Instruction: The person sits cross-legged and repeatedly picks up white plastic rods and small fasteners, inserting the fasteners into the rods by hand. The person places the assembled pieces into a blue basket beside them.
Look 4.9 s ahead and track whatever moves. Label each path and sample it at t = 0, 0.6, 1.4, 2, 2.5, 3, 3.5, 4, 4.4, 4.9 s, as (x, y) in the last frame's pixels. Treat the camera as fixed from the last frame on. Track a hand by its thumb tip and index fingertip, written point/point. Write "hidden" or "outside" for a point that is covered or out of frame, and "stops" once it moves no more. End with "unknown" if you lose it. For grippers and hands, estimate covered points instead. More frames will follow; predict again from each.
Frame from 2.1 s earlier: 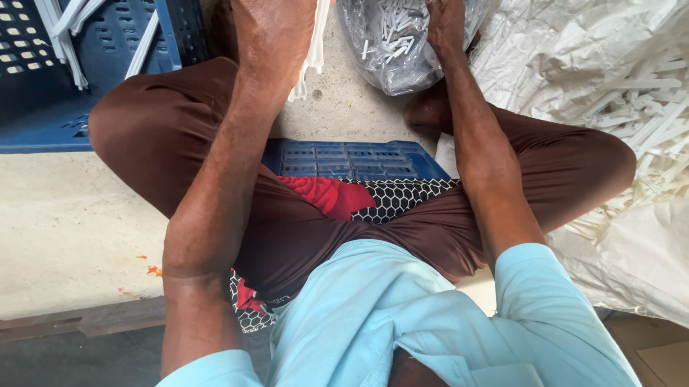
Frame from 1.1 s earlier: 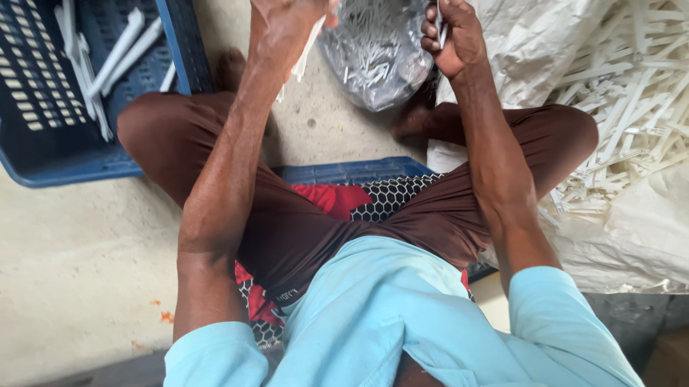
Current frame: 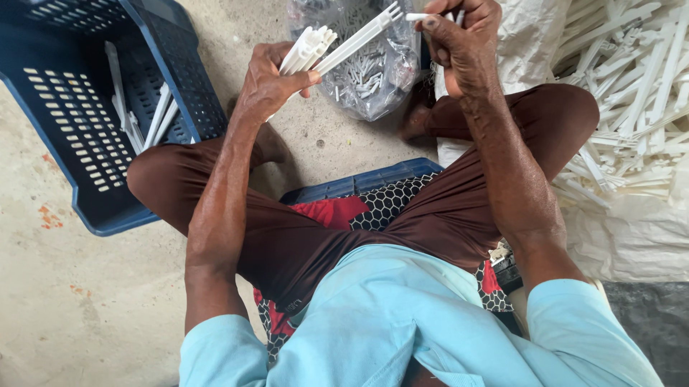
white plastic rod: (347, 48) (343, 48) (354, 57) (357, 60) (357, 56) (354, 53) (356, 60) stops
small white plastic fasteners: (439, 17) (417, 12) (427, 22) (429, 25) (431, 27) hidden hidden hidden hidden hidden
left hand: (316, 79)/(313, 64) (313, 78)/(310, 62) (322, 84)/(316, 73) (323, 86)/(315, 78) stops
right hand: (429, 16)/(434, 16) (431, 8)/(430, 10) (412, 28)/(416, 20) (411, 22)/(415, 42) (407, 33)/(412, 34) (411, 27)/(414, 42) (411, 30)/(417, 53) (409, 31)/(413, 48) (418, 35)/(415, 43) (412, 33)/(416, 47)

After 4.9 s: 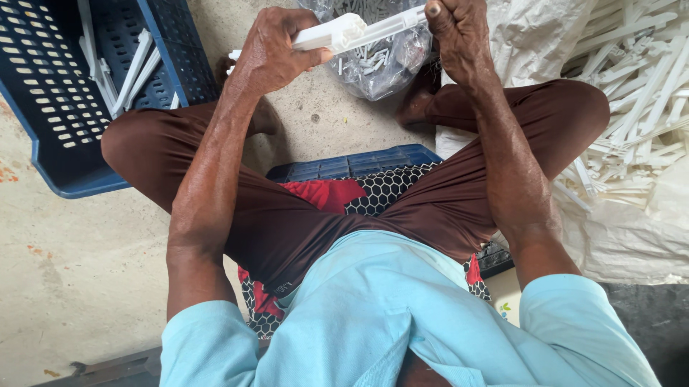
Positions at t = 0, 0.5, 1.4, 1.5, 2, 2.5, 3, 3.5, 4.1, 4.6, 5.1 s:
bundle of white plastic rods: (311, 38) (312, 39) (312, 36) (314, 37) (314, 37) (315, 37) (318, 38) (319, 43) (323, 49) hidden hidden
small white plastic fasteners: hidden hidden hidden hidden hidden hidden hidden hidden (427, 15) (420, 47) (439, 11)
left hand: (331, 54)/(319, 47) (331, 53)/(320, 44) (329, 55)/(312, 39) (329, 57)/(314, 40) (331, 55)/(315, 33) (329, 55)/(316, 33) (334, 55)/(316, 36) (334, 57)/(321, 40) (317, 51)/(313, 34) unknown
right hand: (434, 11)/(434, 27) (432, 9)/(435, 29) (435, 16)/(437, 31) (435, 17)/(438, 33) (436, 15)/(436, 28) (441, 24)/(438, 12) (436, 5)/(441, 24) (430, 5)/(430, 32) (442, 2)/(436, 30) (413, 27)/(409, 21) outside

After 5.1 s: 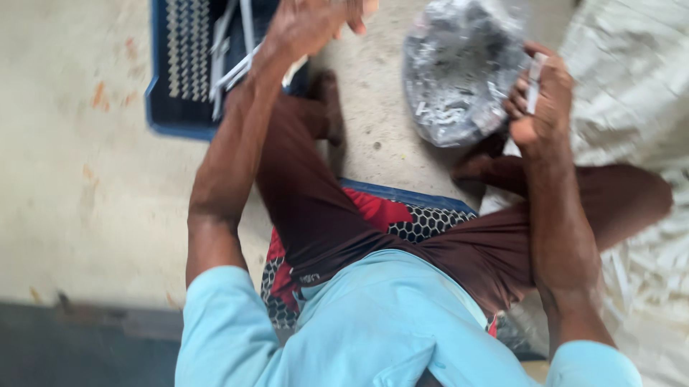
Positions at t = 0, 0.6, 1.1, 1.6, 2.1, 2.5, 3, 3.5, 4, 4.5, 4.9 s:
bundle of white plastic rods: hidden (431, 74) (421, 55) (426, 58) (430, 64) (430, 67) (429, 67) (427, 69) stops
white plastic rod: hidden (459, 85) (465, 62) (472, 66) (475, 75) (474, 76) (472, 78) (461, 83) (462, 83) (467, 87) (469, 86)
right hand: (543, 57)/(533, 50) (491, 77)/(484, 71) (536, 68)/(518, 81) (551, 66)/(550, 82) (530, 74)/(541, 68) (530, 77)/(539, 82) (522, 82)/(531, 76) (511, 86)/(507, 90) (511, 89)/(504, 93) (516, 85)/(509, 95) (520, 87)/(510, 100)

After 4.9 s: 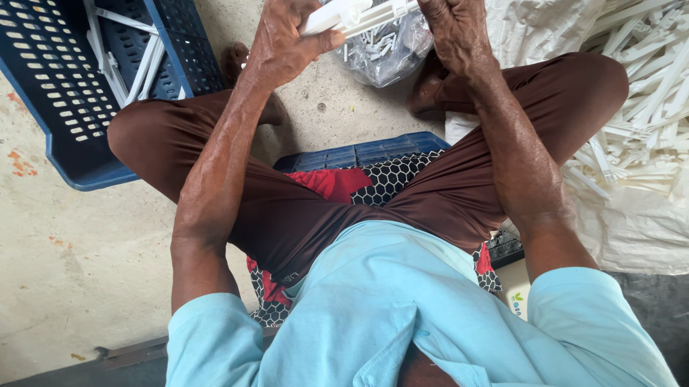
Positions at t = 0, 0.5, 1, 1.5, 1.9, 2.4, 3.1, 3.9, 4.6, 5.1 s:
left hand: (343, 40)/(331, 20) (341, 38)/(331, 8) (345, 36)/(333, 13) (343, 37)/(329, 6) (342, 37)/(329, 6) (339, 36)/(332, 6) (344, 35)/(335, 13) (340, 37)/(330, 15) (342, 33)/(331, 16) (342, 34)/(328, 8)
right hand: outside/(423, 16) outside/(421, 10) (432, 3)/(424, 8) outside/(422, 12) (434, 4)/outside (432, 9)/(431, 6) outside outside/(425, 11) outside/(425, 19) outside

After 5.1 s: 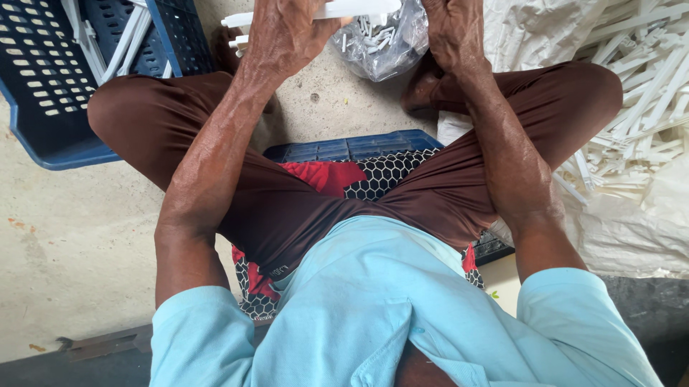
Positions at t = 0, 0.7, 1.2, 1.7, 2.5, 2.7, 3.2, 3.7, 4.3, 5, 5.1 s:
bundle of white plastic rods: (329, 10) (338, 23) hidden hidden outside outside outside (336, 6) (338, 8) (204, 64) (184, 72)
white plastic rod: hidden (361, 3) outside outside outside outside outside outside hidden hidden hidden
small white plastic fasteners: hidden hidden (414, 37) (407, 21) (427, 5) (431, 11) hidden hidden hidden hidden hidden
left hand: (345, 24)/outside (323, 13)/(332, 0) unknown
right hand: outside outside (405, 14)/outside outside outside outside outside outside outside/(418, 2) unknown

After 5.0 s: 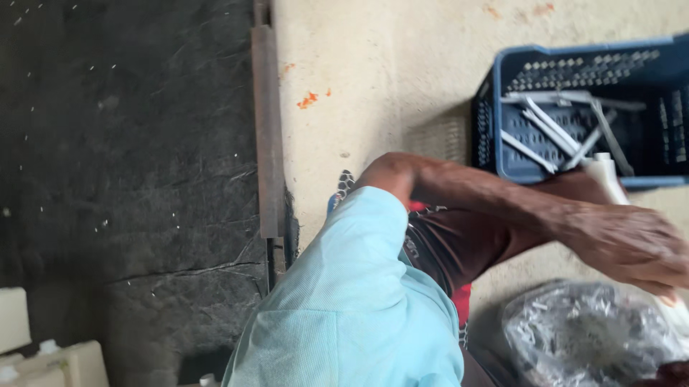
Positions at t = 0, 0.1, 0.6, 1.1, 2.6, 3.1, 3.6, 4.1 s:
bundle of white plastic rods: (603, 246) (602, 231) (546, 238) (562, 269) (594, 349) stops

